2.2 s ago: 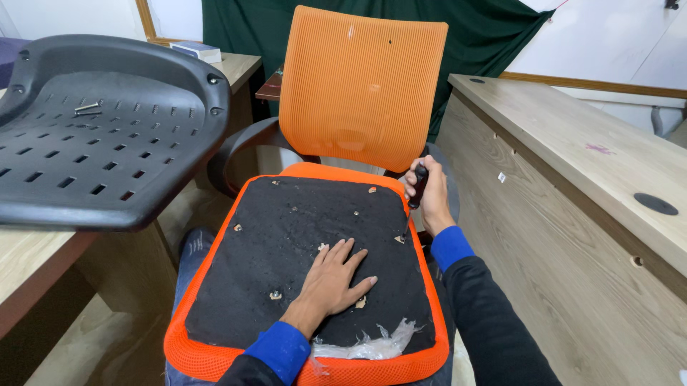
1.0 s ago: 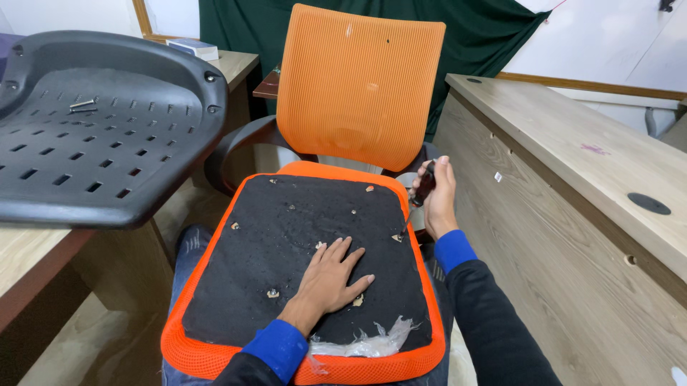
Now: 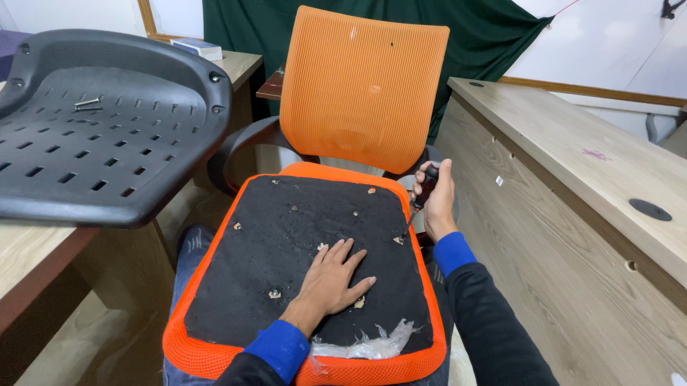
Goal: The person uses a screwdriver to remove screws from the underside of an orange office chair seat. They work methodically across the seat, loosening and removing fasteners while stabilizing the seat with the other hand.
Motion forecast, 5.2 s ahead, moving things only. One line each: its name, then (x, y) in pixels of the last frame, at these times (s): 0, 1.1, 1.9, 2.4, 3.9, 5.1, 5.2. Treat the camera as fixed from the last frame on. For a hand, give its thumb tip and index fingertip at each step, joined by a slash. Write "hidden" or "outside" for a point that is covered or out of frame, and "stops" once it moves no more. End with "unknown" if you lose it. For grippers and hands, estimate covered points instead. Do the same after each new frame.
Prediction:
right hand: (450, 159)/(424, 170) (444, 158)/(420, 168) (448, 159)/(419, 171) (452, 161)/(428, 173) (433, 151)/(427, 163) (428, 154)/(423, 163) (440, 154)/(422, 162)

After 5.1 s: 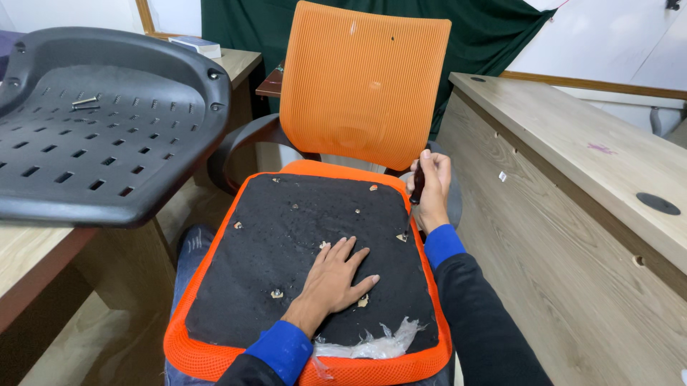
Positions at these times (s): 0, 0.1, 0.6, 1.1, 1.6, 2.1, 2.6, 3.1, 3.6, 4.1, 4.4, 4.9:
screwdriver with dark red and black handle: (416, 194) (419, 193) (422, 193) (419, 192) (424, 197) (438, 205) (438, 203) (436, 200) (427, 193) (432, 197) (430, 197) (423, 196)
right hand: (430, 152)/(425, 161) (442, 152)/(424, 160) (446, 156)/(427, 161) (444, 156)/(416, 166) (451, 172)/(427, 176) (452, 198)/(443, 198) (456, 202)/(434, 198) (441, 200)/(428, 195) (431, 195)/(422, 197) (433, 200)/(428, 194) (443, 198)/(422, 194) (436, 180)/(419, 178)

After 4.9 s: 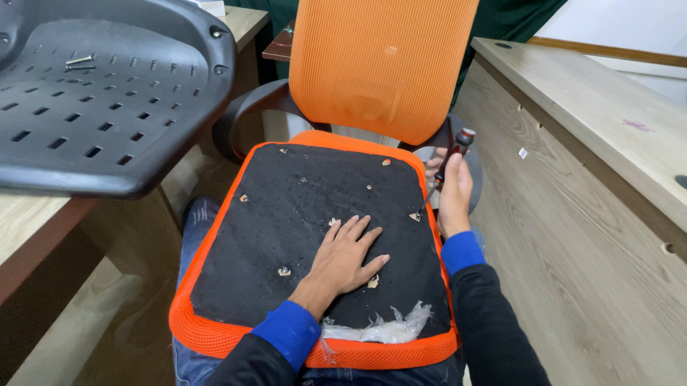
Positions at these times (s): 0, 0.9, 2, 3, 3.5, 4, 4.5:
right hand: (457, 155)/(438, 153) (460, 149)/(439, 153) (475, 148)/(441, 154) (473, 151)/(451, 152) (482, 148)/(446, 155) (486, 154)/(457, 154) (472, 151)/(454, 152)

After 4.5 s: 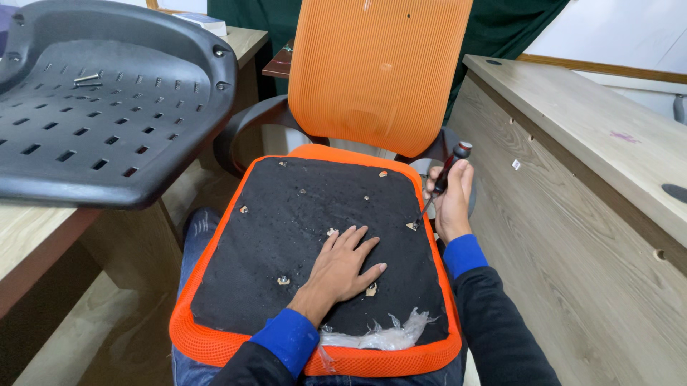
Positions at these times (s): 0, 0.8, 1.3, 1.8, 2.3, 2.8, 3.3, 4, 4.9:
screwdriver with dark red and black handle: (441, 183) (434, 182) (434, 184) (436, 191) (429, 197) (436, 204) (439, 235) (399, 229) (394, 230)
left hand: (382, 267)/(374, 238) (381, 268)/(374, 239) (381, 269)/(373, 239) (381, 267)/(373, 238) (381, 268)/(374, 238) (382, 268)/(374, 238) (382, 267)/(374, 237) (379, 267)/(371, 237) (330, 254)/(315, 219)
right hand: (464, 162)/(447, 164) (462, 159)/(430, 165) (459, 160)/(428, 169) (454, 158)/(439, 160) (416, 179)/(419, 191) (440, 175)/(433, 177) (415, 243)/(431, 226) (386, 237)/(391, 224) (388, 238)/(389, 218)

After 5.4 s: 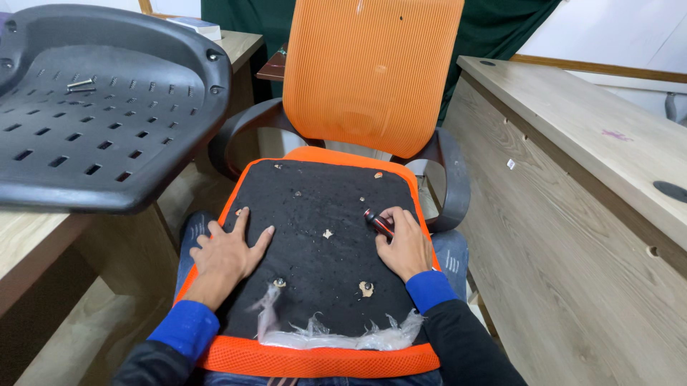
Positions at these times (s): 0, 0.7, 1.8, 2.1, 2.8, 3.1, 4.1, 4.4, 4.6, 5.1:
left hand: (272, 231)/(243, 208) (323, 261)/(303, 227) (373, 293)/(375, 276) (372, 291)/(375, 274) (371, 287)/(374, 274) (369, 288)/(375, 273) (369, 287)/(373, 273) (373, 286)/(374, 272) (374, 282)/(371, 272) (376, 284)/(367, 275)
right hand: (383, 234)/(385, 219) (365, 242)/(365, 223) (425, 203)/(389, 216) (430, 204)/(395, 216) (418, 205)/(381, 216) (428, 204)/(389, 215) (418, 210)/(399, 197) (408, 215)/(394, 203) (402, 218)/(388, 205) (372, 241)/(380, 205)

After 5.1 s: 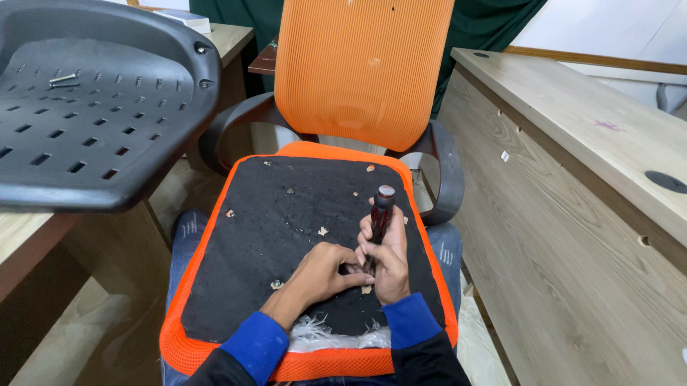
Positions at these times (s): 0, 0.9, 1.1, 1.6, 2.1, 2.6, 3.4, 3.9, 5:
screwdriver with dark red and black handle: (378, 231) (393, 231) (385, 231) stops
right hand: (365, 239)/(373, 202) (391, 214)/(395, 202) (410, 212)/(381, 198) (401, 214)/(373, 206) (402, 213)/(381, 204) (392, 216)/(384, 207) (407, 213)/(383, 200) (392, 214)/(381, 208) (400, 213)/(384, 201)

